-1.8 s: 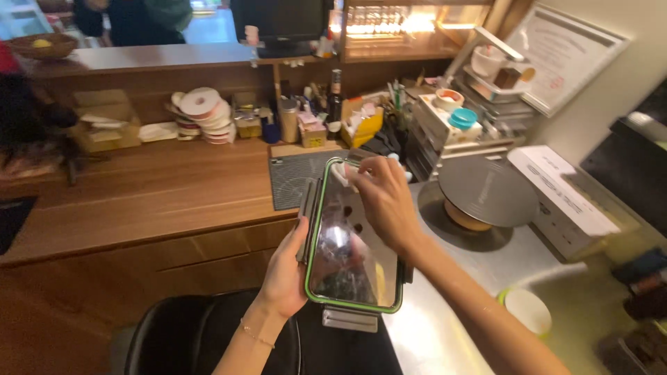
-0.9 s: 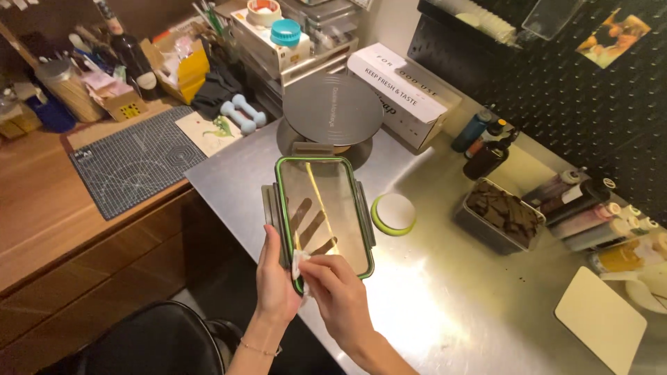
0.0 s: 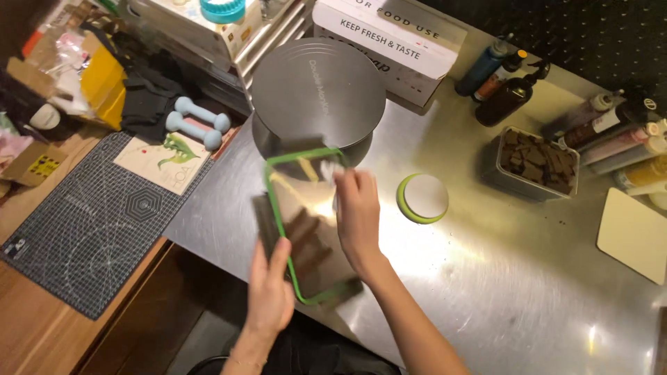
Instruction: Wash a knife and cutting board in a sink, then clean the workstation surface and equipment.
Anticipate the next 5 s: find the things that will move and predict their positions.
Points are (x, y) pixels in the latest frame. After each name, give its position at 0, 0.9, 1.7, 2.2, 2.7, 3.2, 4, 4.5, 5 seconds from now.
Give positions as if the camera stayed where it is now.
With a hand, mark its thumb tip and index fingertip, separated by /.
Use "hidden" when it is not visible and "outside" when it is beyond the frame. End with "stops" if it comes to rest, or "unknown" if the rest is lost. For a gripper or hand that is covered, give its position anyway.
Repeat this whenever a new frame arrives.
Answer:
clear container lid with green seal: (316, 227) (303, 184) (320, 90) stops
small white wipe: (331, 172) (271, 137) (505, 313) (565, 219) (547, 215) (545, 221) (523, 223) (509, 204) (431, 288)
left hand: (284, 244)/(281, 219) (266, 196)/(266, 172) (299, 107)/(284, 93) (432, 236)/(430, 220) (374, 267)/(376, 244) (302, 298)/(299, 286) (336, 286)/(327, 271) (336, 280)/(336, 266) (342, 289)/(342, 270)
right hand: (333, 191)/(335, 186) (282, 168)/(276, 146) (511, 315)/(516, 311) (576, 222)/(577, 216) (556, 220)/(550, 212) (541, 231)/(542, 218) (529, 230)/(526, 226) (517, 207)/(515, 206) (440, 293)/(434, 286)

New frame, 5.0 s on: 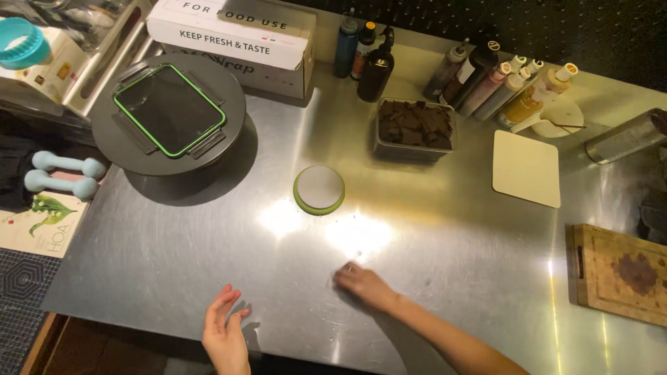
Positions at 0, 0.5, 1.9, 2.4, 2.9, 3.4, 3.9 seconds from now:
small white wipe: (338, 280) (325, 314) (576, 335) (455, 314) (498, 296) (551, 258) (517, 243)
left hand: (238, 312)/(232, 293) (201, 333)/(195, 313) outside (277, 316)/(272, 297) (330, 236)/(327, 219) (344, 235)/(340, 220) (344, 217)/(338, 201)
right hand: (347, 283)/(339, 278) (334, 318)/(325, 309) (582, 342)/(580, 336) (459, 324)/(458, 315) (495, 311)/(494, 301) (540, 268)/(540, 264) (514, 255)/(510, 247)

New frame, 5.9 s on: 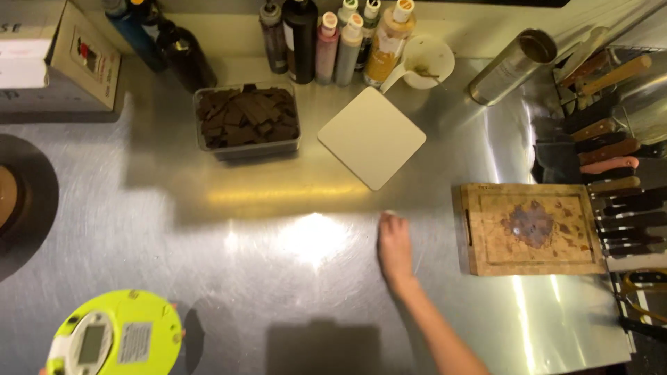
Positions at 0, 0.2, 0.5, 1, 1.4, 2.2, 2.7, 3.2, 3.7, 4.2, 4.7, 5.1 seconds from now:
small white wipe: (389, 215) (285, 319) (320, 252) (284, 337) (311, 268) (305, 166) outside outside outside outside outside outside
right hand: (387, 231)/(386, 216) (314, 313)/(308, 295) (325, 267)/(319, 259) (301, 343)/(288, 328) (317, 282)/(311, 270) (310, 175)/(305, 168) (272, 372)/(259, 373) outside outside outside outside outside

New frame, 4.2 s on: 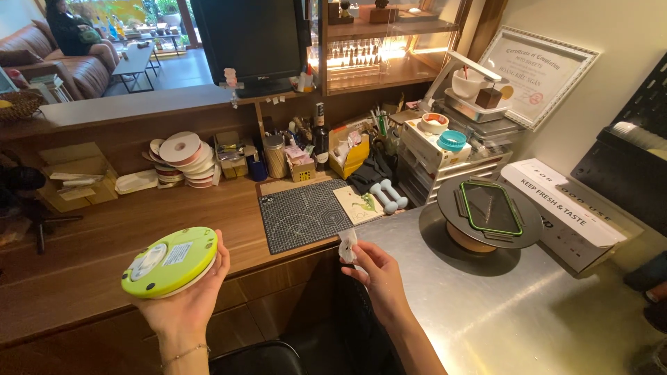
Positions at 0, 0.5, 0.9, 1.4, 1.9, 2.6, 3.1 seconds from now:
small white wipe: (347, 246) (346, 247) (396, 288) outside outside outside outside
round green kitchen scale: (171, 262) (178, 260) (227, 247) (416, 288) (452, 311) (395, 223) (407, 226)
left hand: (132, 263)/(182, 232) (140, 267)/(186, 237) (207, 241)/(239, 220) (419, 281)/(436, 280) (452, 290)/(459, 294) (388, 203)/(415, 217) (391, 209)/(429, 217)
right hand: (358, 248)/(348, 243) (358, 253)/(349, 251) (410, 291)/(402, 287) outside outside outside outside

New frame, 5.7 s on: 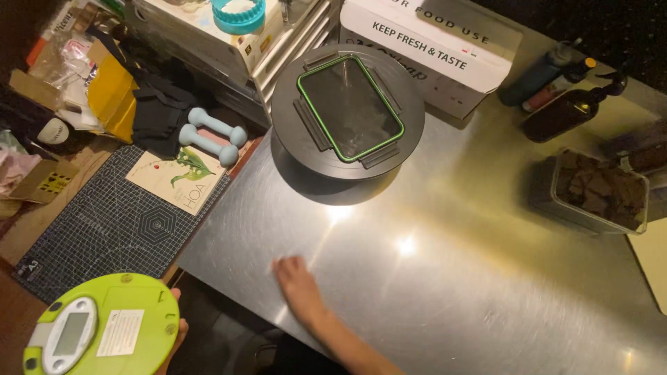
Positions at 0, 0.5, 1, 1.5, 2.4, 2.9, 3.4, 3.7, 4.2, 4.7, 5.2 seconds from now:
clear container lid with green seal: (349, 108) (349, 108) (349, 108) (349, 108) (349, 108) (349, 108) (349, 108) (349, 108) (349, 108) (349, 187) (348, 279)
small white wipe: (276, 267) (476, 320) outside outside hidden hidden hidden hidden hidden hidden hidden
round green kitchen scale: hidden hidden outside outside hidden outside (119, 331) (101, 242) hidden hidden hidden
clear container of chocolate pieces: (598, 192) (598, 192) (598, 192) (598, 192) (598, 192) (598, 192) (598, 192) (598, 192) (598, 192) (578, 170) (532, 205)
right hand: (285, 276)/(274, 261) (451, 316)/(453, 307) outside outside outside outside (394, 336)/(381, 330) (381, 179)/(368, 179) (397, 164)/(385, 184) (580, 183)/(570, 188) (546, 223)/(537, 216)

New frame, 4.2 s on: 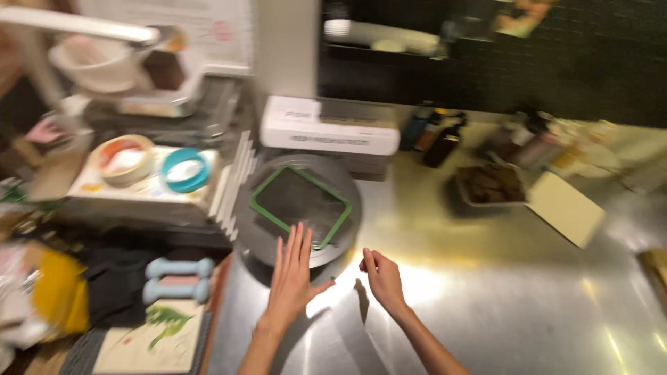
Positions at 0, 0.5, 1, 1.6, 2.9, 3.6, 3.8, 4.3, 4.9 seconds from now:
clear container lid with green seal: (300, 206) (337, 280) (385, 374) (467, 348) (446, 339) (454, 345) (454, 345) (456, 345) (444, 334)
clear container of chocolate pieces: (492, 185) (487, 187) (475, 229) (483, 358) (459, 346) (467, 350) (461, 347) (462, 346) (459, 340)
right hand: (368, 248)/(365, 268) (490, 194)/(485, 199) (488, 235)/(479, 232) (505, 297)/(484, 304) (461, 310)/(461, 297) (455, 300)/(451, 279) (453, 300)/(447, 279) (460, 288)/(444, 284) (458, 298)/(453, 298)

